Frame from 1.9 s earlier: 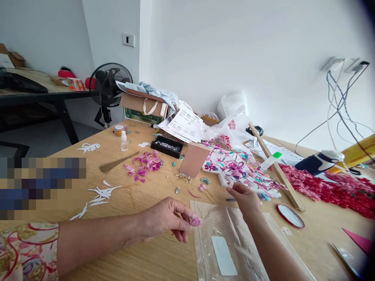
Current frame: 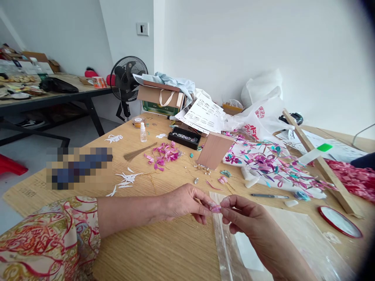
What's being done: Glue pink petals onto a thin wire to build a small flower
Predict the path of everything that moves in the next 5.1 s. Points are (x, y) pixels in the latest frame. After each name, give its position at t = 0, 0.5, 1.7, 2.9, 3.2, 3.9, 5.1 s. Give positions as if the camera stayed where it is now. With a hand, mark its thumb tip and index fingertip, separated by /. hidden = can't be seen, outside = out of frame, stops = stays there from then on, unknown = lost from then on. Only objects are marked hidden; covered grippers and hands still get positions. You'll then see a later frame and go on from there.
right hand: (219, 207)/(219, 210) (222, 206)/(222, 210) (220, 203)/(221, 216) (217, 205)/(220, 217) (217, 207)/(217, 213) (211, 204)/(217, 209) (212, 208)/(219, 209)

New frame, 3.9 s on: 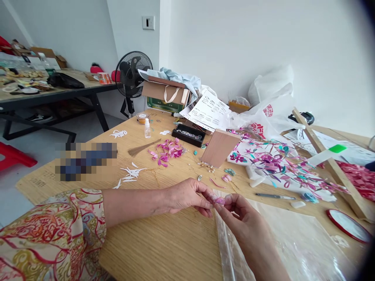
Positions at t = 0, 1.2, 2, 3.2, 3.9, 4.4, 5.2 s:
pink petal flower on a wire stem: (219, 201) (221, 202) (219, 209) (221, 192) (254, 189) (245, 183) (240, 181)
left hand: (220, 209)/(219, 206) (220, 210)/(219, 207) (219, 214)/(220, 212) (222, 198)/(224, 191) (199, 199)/(202, 191) (187, 227)/(199, 235) (179, 218)/(190, 227)
right hand: (215, 201)/(221, 206) (216, 205)/(223, 207) (225, 204)/(226, 209) (215, 197)/(213, 194) (248, 194)/(249, 201) (252, 190)/(249, 192) (242, 190)/(246, 186)

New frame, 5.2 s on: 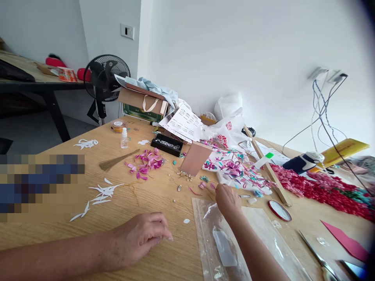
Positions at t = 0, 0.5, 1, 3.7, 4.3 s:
thin gold looped wire: hidden hidden hidden (160, 184) (176, 201)
left hand: (162, 236)/(173, 243) (161, 233)/(172, 239) (161, 232)/(172, 237) (155, 183)/(154, 185) (171, 200)/(172, 200)
right hand: (215, 194)/(217, 190) (214, 195)/(217, 191) (215, 195)/(218, 193) (186, 241)/(183, 238) (186, 195)/(181, 198)

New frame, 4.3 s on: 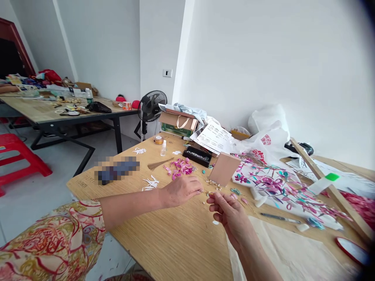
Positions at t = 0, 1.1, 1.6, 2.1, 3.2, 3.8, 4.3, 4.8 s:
thin gold looped wire: (206, 194) (207, 205) (189, 216) (185, 214) stops
left hand: (202, 193)/(203, 195) (203, 212)/(205, 212) (177, 173)/(178, 174) unknown
right hand: (215, 191)/(211, 196) (213, 199)/(212, 206) (195, 199)/(194, 205) (197, 196)/(193, 194) (196, 191)/(193, 193) (197, 196)/(194, 201) (196, 186)/(193, 186) (186, 184)/(183, 183)

